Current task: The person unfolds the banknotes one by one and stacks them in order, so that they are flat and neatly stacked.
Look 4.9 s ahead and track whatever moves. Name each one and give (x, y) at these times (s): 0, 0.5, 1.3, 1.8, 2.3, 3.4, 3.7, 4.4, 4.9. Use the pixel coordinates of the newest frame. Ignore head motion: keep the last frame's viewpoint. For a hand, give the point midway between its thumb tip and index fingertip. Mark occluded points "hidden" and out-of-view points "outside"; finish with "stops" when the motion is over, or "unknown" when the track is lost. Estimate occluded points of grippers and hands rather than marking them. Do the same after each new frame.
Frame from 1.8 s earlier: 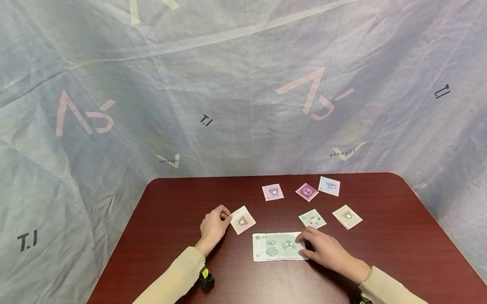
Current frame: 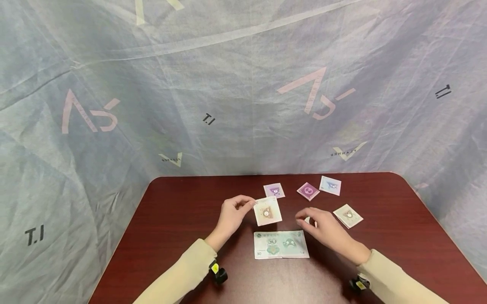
tan 20 banknote: (267, 211) (277, 224) (280, 220) (285, 217) (285, 215) (283, 221) (284, 217) (283, 222) (279, 237)
left hand: (256, 203) (270, 211) (264, 205) (265, 216) (265, 219) (263, 218) (261, 212) (261, 223) (260, 239)
right hand: (298, 221) (289, 213) (296, 217) (300, 215) (305, 212) (306, 217) (308, 216) (307, 224) (301, 238)

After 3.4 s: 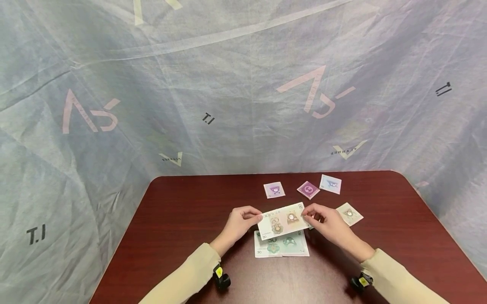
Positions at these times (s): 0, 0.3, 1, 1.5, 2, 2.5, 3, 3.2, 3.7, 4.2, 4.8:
tan 20 banknote: (283, 220) (284, 215) (283, 221) (279, 235) (280, 240) stops
left hand: (263, 217) (261, 211) (261, 222) (260, 238) (261, 242) stops
right hand: (306, 216) (308, 215) (307, 223) (301, 237) (300, 241) stops

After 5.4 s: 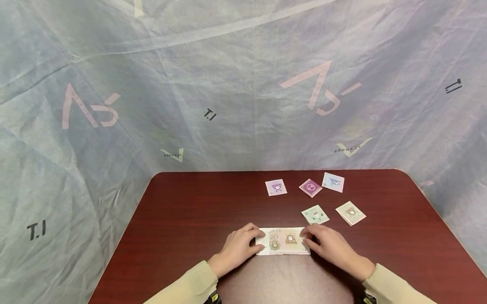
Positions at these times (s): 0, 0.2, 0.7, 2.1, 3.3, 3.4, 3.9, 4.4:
right hand: (304, 238) (312, 225) (335, 199) (343, 182) (343, 185) (344, 185) (346, 185) (349, 186)

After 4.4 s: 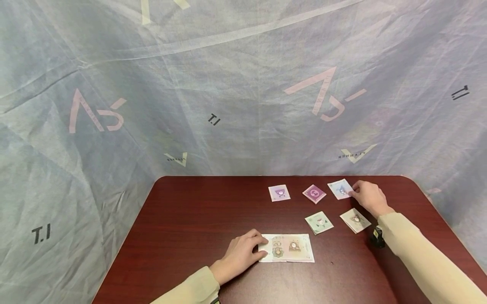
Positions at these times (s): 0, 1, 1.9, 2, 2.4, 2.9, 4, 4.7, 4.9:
blue 10 banknote: (340, 189) (338, 190) (309, 205) (305, 207) (294, 214) (286, 215) (286, 223) stops
left hand: (268, 249) (268, 248) (268, 250) (267, 250) (271, 242) (275, 228) (275, 230) stops
right hand: (353, 191) (354, 196) (323, 214) (320, 216) (308, 223) (299, 226) (297, 214) (296, 223) (296, 224)

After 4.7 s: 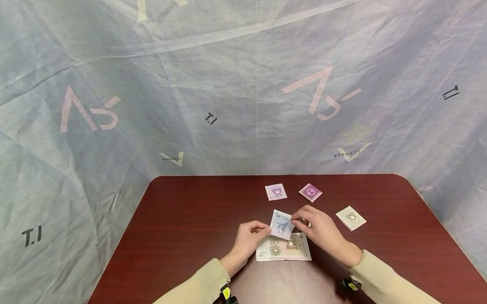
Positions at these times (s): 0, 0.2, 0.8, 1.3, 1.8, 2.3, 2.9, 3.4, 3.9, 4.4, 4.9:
blue 10 banknote: (282, 225) (282, 225) (282, 223) (283, 220) (289, 215) (288, 210) (287, 208) (285, 218) (284, 228) (282, 240) (281, 242)
left hand: (270, 231) (271, 231) (272, 229) (270, 223) (267, 219) (270, 214) (270, 215) (267, 225) (264, 229) (262, 241) (260, 243)
right hand: (293, 222) (293, 222) (293, 220) (294, 221) (305, 214) (306, 211) (310, 209) (312, 218) (308, 231) (304, 242) (303, 244)

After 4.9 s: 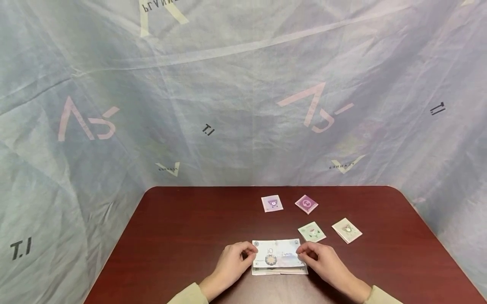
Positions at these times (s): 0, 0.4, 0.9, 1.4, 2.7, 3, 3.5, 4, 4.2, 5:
left hand: (256, 254) (257, 257) (257, 259) (257, 261) (258, 260) (257, 260) (260, 241) (260, 205) (262, 200) (264, 201)

